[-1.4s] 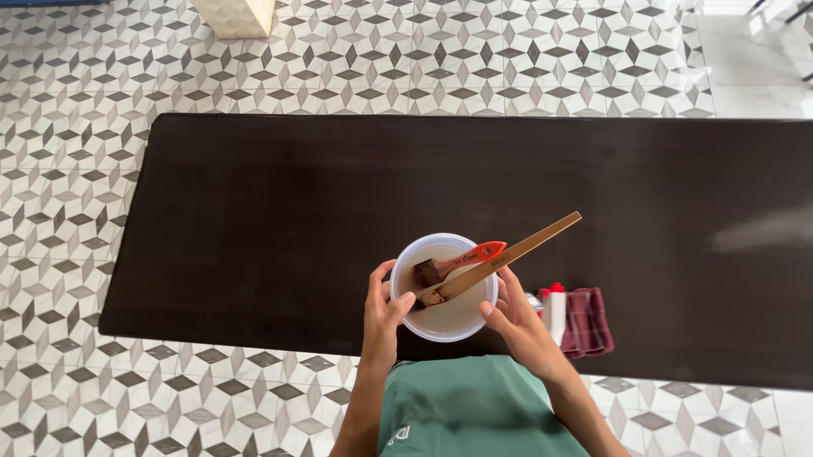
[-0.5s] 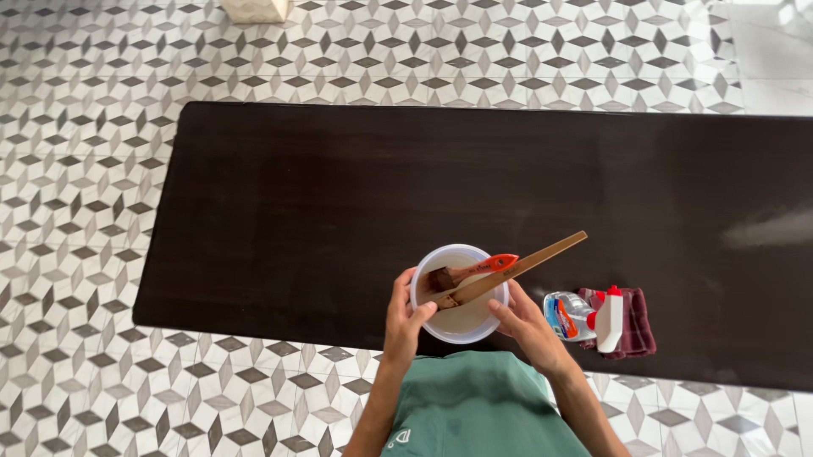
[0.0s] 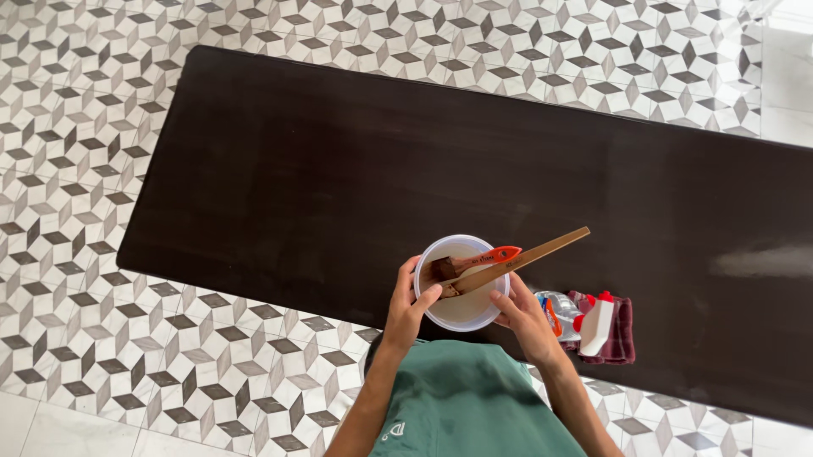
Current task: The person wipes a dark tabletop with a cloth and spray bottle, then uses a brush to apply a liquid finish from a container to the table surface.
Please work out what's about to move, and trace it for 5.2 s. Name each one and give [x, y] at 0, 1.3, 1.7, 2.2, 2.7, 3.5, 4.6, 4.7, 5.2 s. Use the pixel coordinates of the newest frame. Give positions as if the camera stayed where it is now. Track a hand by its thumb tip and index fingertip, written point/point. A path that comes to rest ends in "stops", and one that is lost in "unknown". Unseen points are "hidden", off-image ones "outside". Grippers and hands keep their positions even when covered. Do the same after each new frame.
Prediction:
white plastic tub of liquid finish: [461, 283] [375, 281] [379, 282] [405, 278] [405, 263] [368, 273] [369, 268] [370, 268] [364, 255]
long wooden-handled brush: [511, 265] [419, 272] [424, 270] [455, 265] [455, 258] [415, 271] [403, 242] stops
red-handled paintbrush: [474, 261] [390, 263] [393, 263] [420, 260] [422, 248] [386, 258] [376, 247] [377, 246] [374, 236]
left hand: [435, 287]/[425, 256] [337, 262]/[349, 253] [343, 262]/[354, 254] [371, 273]/[372, 251] [376, 277]/[366, 249] [328, 255]/[336, 242] [337, 258]/[352, 254] [340, 258]/[352, 252] [332, 248]/[345, 246]
right hand: [494, 291]/[489, 267] [400, 296]/[409, 269] [404, 295]/[412, 268] [432, 293]/[439, 266] [431, 285]/[441, 253] [389, 296]/[406, 262] [403, 245]/[405, 220] [405, 237]/[403, 215] [418, 235]/[416, 228]

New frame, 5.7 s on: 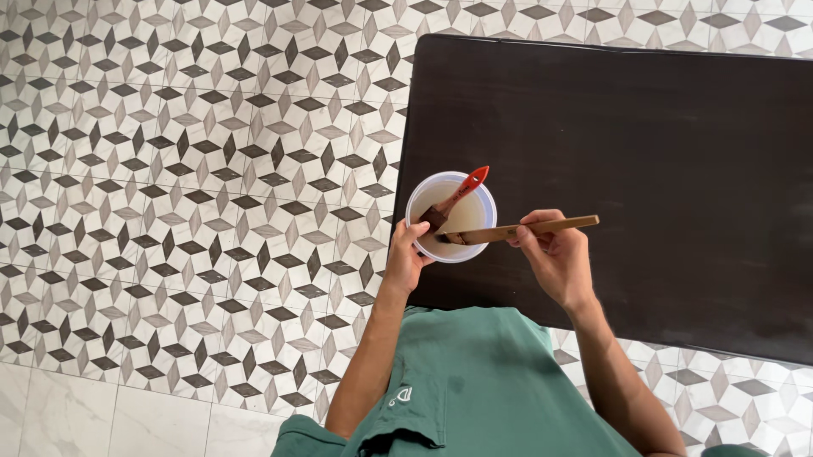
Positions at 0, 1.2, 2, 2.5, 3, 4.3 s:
white plastic tub of liquid finish: [451, 217] [427, 188] [415, 188] [419, 186] [409, 183] [405, 220]
long wooden-handled brush: [517, 231] [541, 230] [543, 236] [524, 240] [505, 256] [542, 163]
red-handled paintbrush: [455, 198] [426, 170] [415, 171] [420, 169] [410, 167] [406, 205]
left hand: [420, 226]/[423, 215] [406, 208]/[402, 200] [394, 205]/[391, 201] [396, 203]/[392, 198] [385, 200]/[385, 197] [385, 242]/[380, 224]
right hand: [521, 229]/[523, 221] [550, 224]/[554, 225] [555, 229]/[558, 229] [532, 246]/[537, 239] [509, 265]/[512, 262] [569, 169]/[557, 160]

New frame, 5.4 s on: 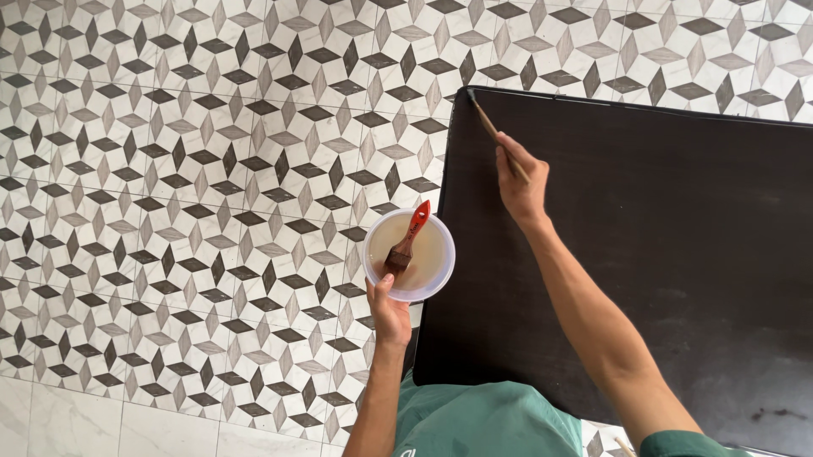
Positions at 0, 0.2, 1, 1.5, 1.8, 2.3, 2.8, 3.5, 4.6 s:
long wooden-handled brush: [497, 136] [489, 149] [488, 160] [484, 162] [501, 162] [493, 174] [485, 176] [500, 181] [487, 189]
right hand: [499, 149]/[499, 133] [490, 160]/[489, 144] [494, 174]/[491, 160] [487, 174]/[484, 160] [505, 172]/[502, 159] [500, 186]/[495, 173] [491, 189]/[487, 174] [507, 194]/[502, 182] [493, 201]/[488, 187]

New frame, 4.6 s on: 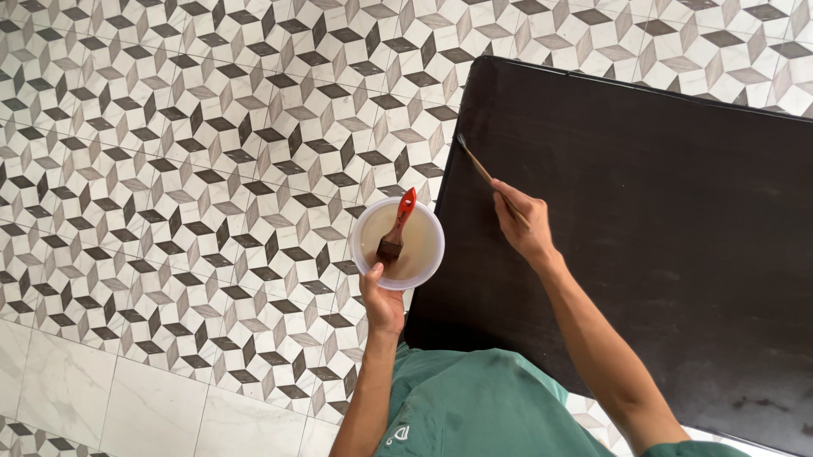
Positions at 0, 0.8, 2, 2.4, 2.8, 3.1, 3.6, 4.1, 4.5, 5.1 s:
long wooden-handled brush: [492, 182] [507, 193] [500, 198] [492, 193] [509, 201] [493, 206] [497, 205] [503, 211] [491, 225] [485, 229]
right hand: [498, 195]/[493, 180] [511, 201]/[509, 189] [505, 208]/[502, 196] [495, 203]/[492, 190] [514, 210]/[511, 197] [496, 217]/[492, 203] [499, 214]/[497, 201] [507, 222]/[504, 208] [497, 237]/[493, 224] [489, 242]/[485, 226]

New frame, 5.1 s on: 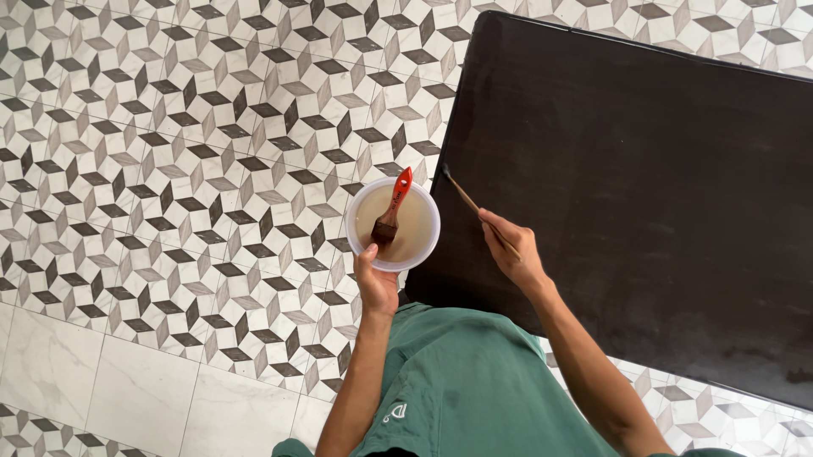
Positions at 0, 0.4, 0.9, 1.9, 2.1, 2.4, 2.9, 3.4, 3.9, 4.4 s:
white plastic tub of liquid finish: [393, 223] [394, 223] [398, 224] [390, 227] [388, 228] [387, 229] [385, 230] [385, 232] stops
long wooden-handled brush: [481, 213] [496, 211] [500, 230] [478, 207] [468, 211] [485, 213] [469, 215] [465, 206] [474, 203] [474, 211]
red-handled paintbrush: [393, 207] [395, 206] [398, 206] [389, 210] [387, 210] [385, 211] [383, 213] [383, 215] stops
left hand: [370, 248]/[372, 224] [373, 247]/[375, 223] [375, 248]/[377, 223] [368, 252]/[370, 230] [368, 253]/[370, 231] [366, 254]/[369, 232] [366, 255]/[365, 233] stops
right hand: [485, 226]/[481, 211] [500, 223]/[497, 208] [506, 243]/[503, 228] [481, 220]/[477, 205] [473, 224]/[468, 209] [492, 226]/[487, 212] [476, 228]/[470, 214] [471, 221]/[466, 207] [479, 216]/[474, 203] [481, 222]/[475, 210]

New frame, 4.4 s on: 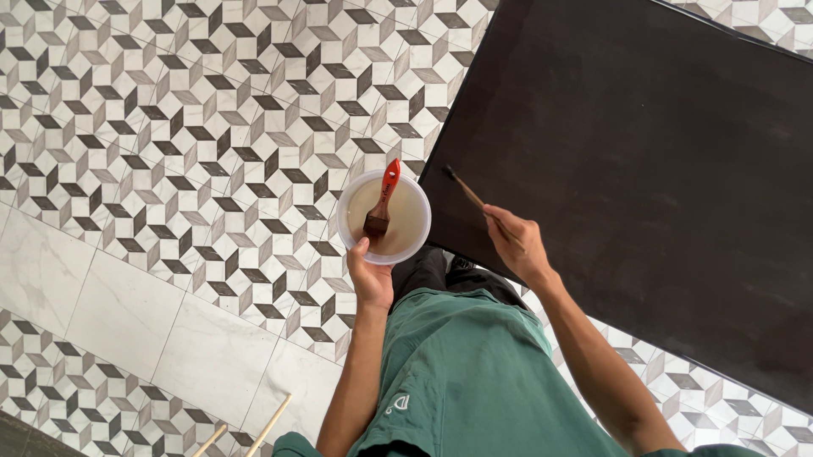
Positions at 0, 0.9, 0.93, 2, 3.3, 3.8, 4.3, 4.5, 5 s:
long wooden-handled brush: [484, 207] [473, 191] [470, 192] [479, 215] [491, 230] [483, 239] [481, 243] [488, 247] [479, 257]
right hand: [490, 220]/[486, 206] [479, 206]/[476, 191] [477, 207]/[474, 192] [488, 229]/[484, 215] [497, 243]/[495, 229] [490, 254]/[487, 237] [486, 258]/[482, 242] [497, 262]/[490, 246] [482, 264]/[476, 248]

